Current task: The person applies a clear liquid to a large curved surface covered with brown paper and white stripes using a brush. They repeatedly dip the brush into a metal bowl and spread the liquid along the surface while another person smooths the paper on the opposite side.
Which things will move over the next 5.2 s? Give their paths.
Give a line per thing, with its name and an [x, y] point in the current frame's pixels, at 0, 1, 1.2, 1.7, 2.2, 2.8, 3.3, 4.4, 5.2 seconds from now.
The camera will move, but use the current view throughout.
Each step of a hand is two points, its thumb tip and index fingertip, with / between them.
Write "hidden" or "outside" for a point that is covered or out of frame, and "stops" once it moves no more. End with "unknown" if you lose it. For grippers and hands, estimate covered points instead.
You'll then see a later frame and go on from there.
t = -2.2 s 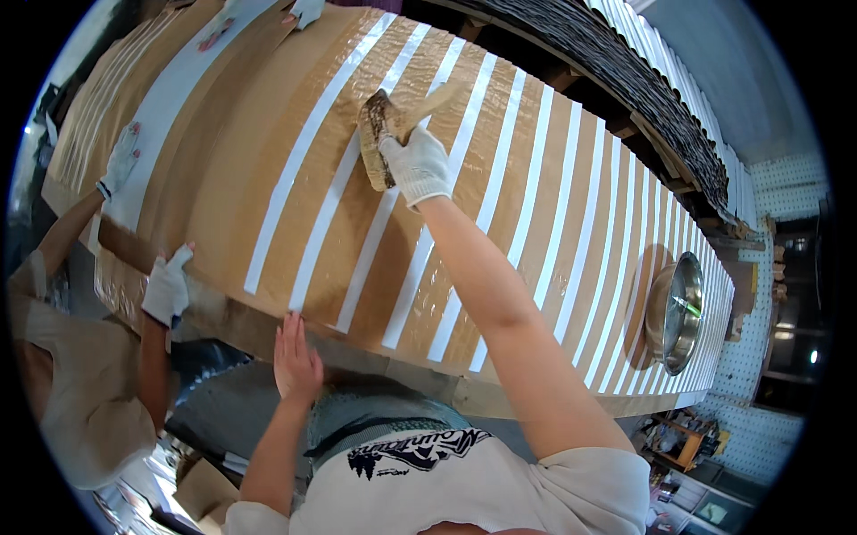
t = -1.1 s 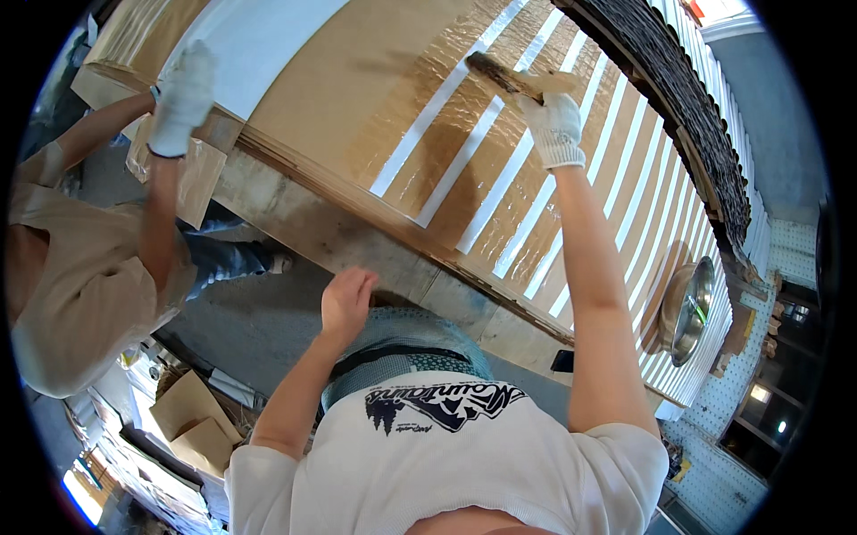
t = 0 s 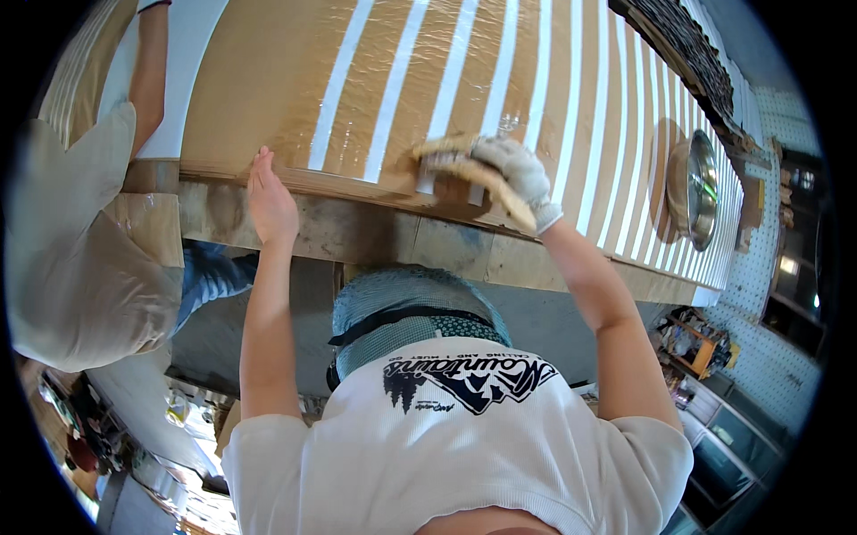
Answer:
wide wooden-handled brush: [466, 166] [614, 359] [642, 344] [708, 244] [716, 226] [745, 265] [737, 257] [731, 241] [671, 170]
metal bowl with green-handled ladle: [696, 190] [696, 190] [696, 190] [692, 191] [710, 207] [738, 250] [730, 243] stops
left hand: [275, 177]/[269, 153] [613, 271]/[604, 272] [655, 199]/[644, 200] [660, 112]/[643, 114] [718, 168]/[705, 167] [733, 224]/[729, 229] [714, 249]/[711, 252] [635, 368]/[633, 371] [549, 409]/[548, 409]
right hand: [475, 166]/[475, 144] [622, 367]/[617, 352] [651, 351]/[647, 336] [715, 252]/[708, 241] [720, 230]/[715, 221] [748, 270]/[747, 261] [742, 259]/[738, 253] [733, 243]/[731, 243] [682, 165]/[676, 171]

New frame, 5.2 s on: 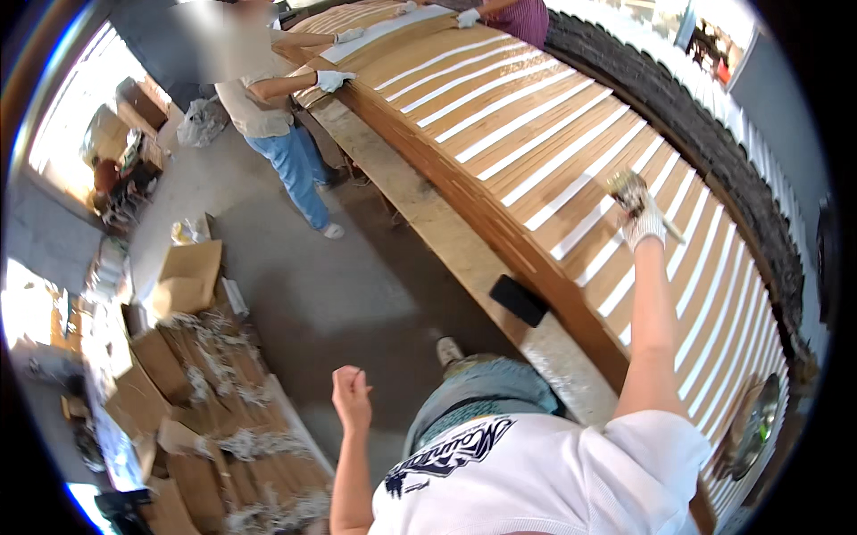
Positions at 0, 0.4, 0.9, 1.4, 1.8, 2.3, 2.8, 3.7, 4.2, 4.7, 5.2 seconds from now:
wide wooden-handled brush: [631, 194] [545, 132] [504, 107] [567, 83] [554, 70] [472, 114] [476, 126] [474, 167] [576, 110] [583, 110] [501, 180]
left hand: [359, 373]/[358, 374] [388, 239]/[390, 222] [425, 162]/[443, 147] [392, 179]/[427, 168] [401, 171]/[427, 167] [409, 160]/[436, 151] [404, 143]/[417, 129] [439, 159]/[420, 133] [433, 174]/[415, 143] [431, 173]/[412, 144] [442, 168]/[421, 137]
right hand: [645, 189]/[636, 195] [554, 125]/[556, 131] [505, 113]/[514, 108] [568, 88]/[578, 87] [556, 73]/[566, 75] [471, 119]/[471, 112] [474, 134]/[474, 123] [485, 170]/[487, 162] [578, 114]/[591, 112] [585, 101]/[587, 101] [502, 178]/[506, 178]

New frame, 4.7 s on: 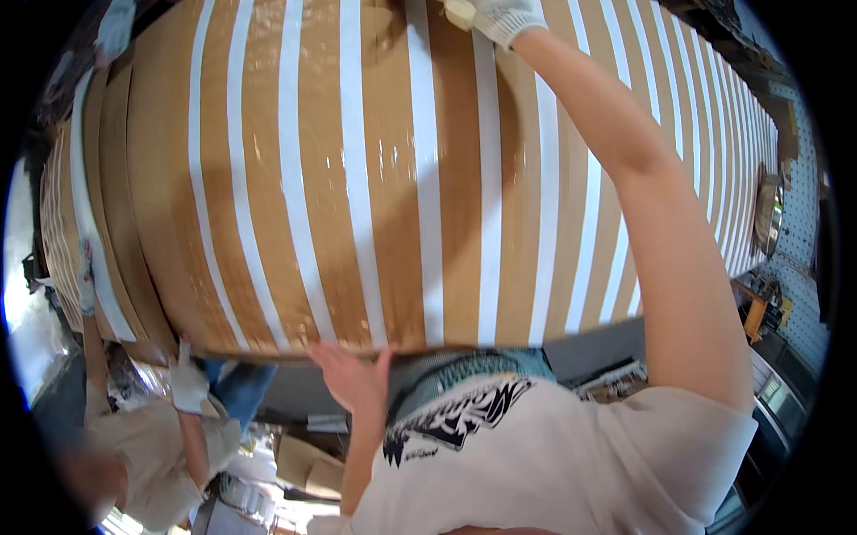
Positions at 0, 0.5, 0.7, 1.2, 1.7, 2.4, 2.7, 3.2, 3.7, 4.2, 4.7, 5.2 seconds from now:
wide wooden-handled brush: [449, 8] [491, 315] [506, 218] [512, 256] [513, 87] outside outside outside outside outside outside outside
left hand: [392, 350]/[327, 345] [387, 328]/[316, 325] [387, 328]/[315, 324] [388, 330]/[313, 326] [396, 342]/[318, 338] [405, 350]/[328, 340] [407, 344]/[329, 344] [410, 350]/[337, 346] unknown
right hand: outside [494, 317]/[490, 301] [521, 241]/[522, 222] [539, 266]/[529, 248] [535, 102]/[546, 67] outside outside outside outside outside outside outside

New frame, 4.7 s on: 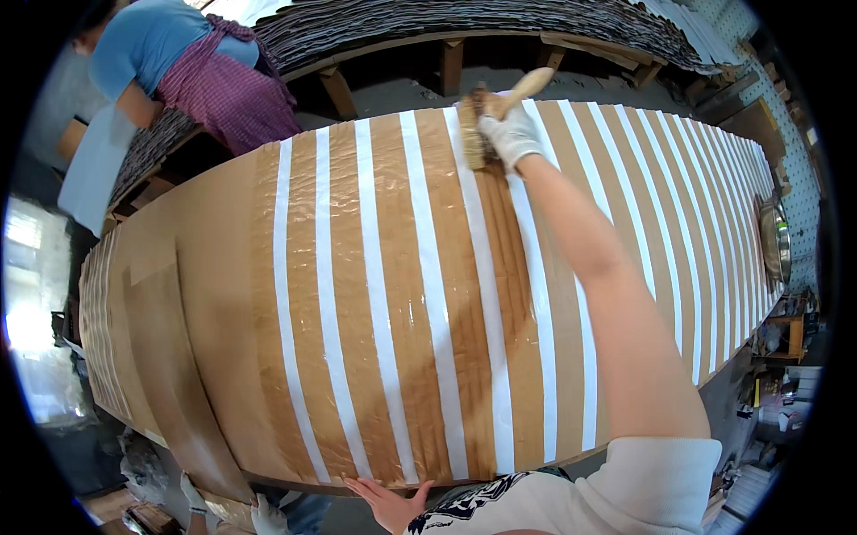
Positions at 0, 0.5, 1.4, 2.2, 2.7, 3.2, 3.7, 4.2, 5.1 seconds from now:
wide wooden-handled brush: [482, 124] [442, 127] [340, 166] [270, 236] [584, 211] [268, 277] [549, 266] [338, 326] [457, 370]
left hand: [431, 482]/[359, 476] [435, 479]/[364, 467] [433, 481]/[365, 473] [440, 479]/[365, 476] [435, 471]/[364, 469] [446, 474]/[369, 472] [429, 471]/[357, 470] [435, 485]/[379, 479] [385, 503]/[363, 489]
right hand: [485, 110]/[491, 106] [458, 123]/[467, 106] [339, 150]/[353, 150] [273, 238]/[297, 220] [586, 200]/[598, 184] [267, 281]/[288, 252] [551, 271]/[569, 239] [346, 333]/[368, 307] [448, 383]/[472, 350]

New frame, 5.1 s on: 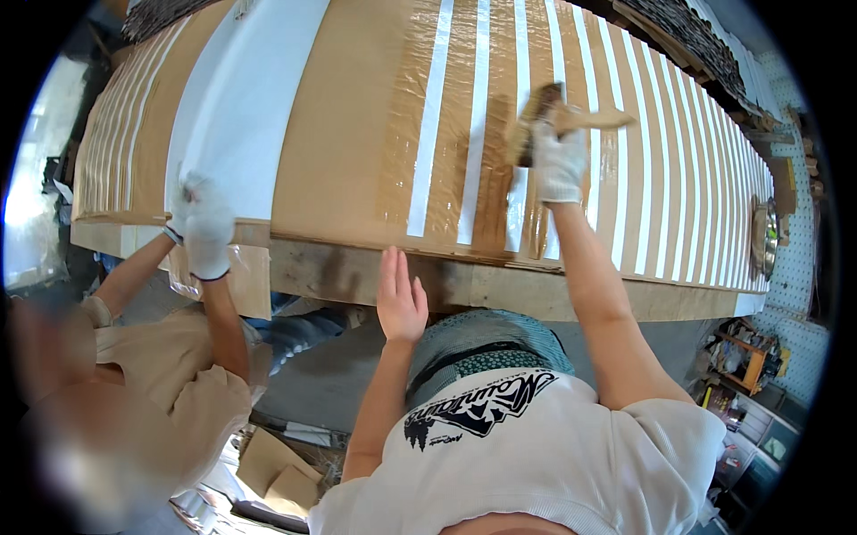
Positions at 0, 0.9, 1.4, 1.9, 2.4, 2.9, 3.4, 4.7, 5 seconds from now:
wide wooden-handled brush: [544, 120] [522, 158] [558, 200] [596, 197] [687, 321] [710, 379] [744, 337] [755, 232] [759, 229]
left hand: [417, 281]/[401, 253] [371, 268]/[366, 234] [366, 264]/[363, 229] [361, 255]/[342, 223] [587, 304]/[596, 287] [680, 298]/[690, 287] [705, 291]/[709, 284] [669, 372]/[670, 362] [629, 423]/[626, 419]
right hand: [539, 122]/[554, 113] [511, 166]/[523, 162] [554, 205]/[568, 211] [596, 208]/[606, 198] [696, 328]/[684, 323] [716, 394]/[707, 378] [750, 344]/[746, 338] [761, 232]/[757, 235] [765, 231]/[762, 234]

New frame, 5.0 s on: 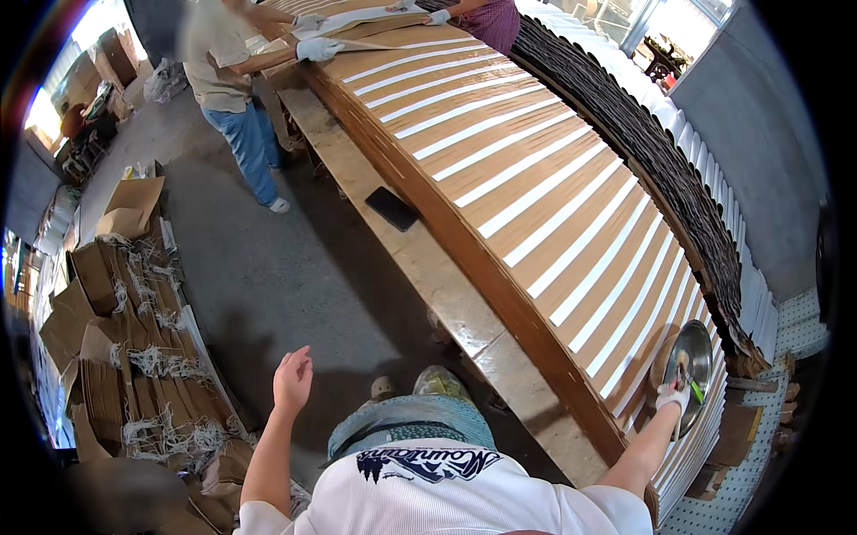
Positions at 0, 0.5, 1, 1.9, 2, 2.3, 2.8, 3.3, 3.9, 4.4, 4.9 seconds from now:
wide wooden-handled brush: [679, 374] [589, 195] [468, 120] [530, 86] [533, 86] [524, 82] [442, 109] [399, 121] [451, 137] [461, 150] [548, 114]
left hand: [308, 364]/[308, 349] [307, 277]/[309, 262] [342, 175]/[352, 156] [337, 159]/[371, 148] [337, 159]/[371, 148] [337, 155]/[368, 151] [362, 140]/[384, 129] [358, 128]/[370, 118] [376, 132]/[369, 120] [384, 150]/[365, 122] [373, 157]/[355, 124]
right hand: [688, 381]/[682, 382] [601, 194]/[596, 201] [476, 121]/[488, 126] [532, 91]/[543, 90] [535, 90]/[546, 89] [526, 86]/[532, 83] [443, 114]/[443, 106] [405, 122]/[403, 117] [448, 138]/[453, 137] [462, 156]/[471, 156] [553, 119]/[563, 117]

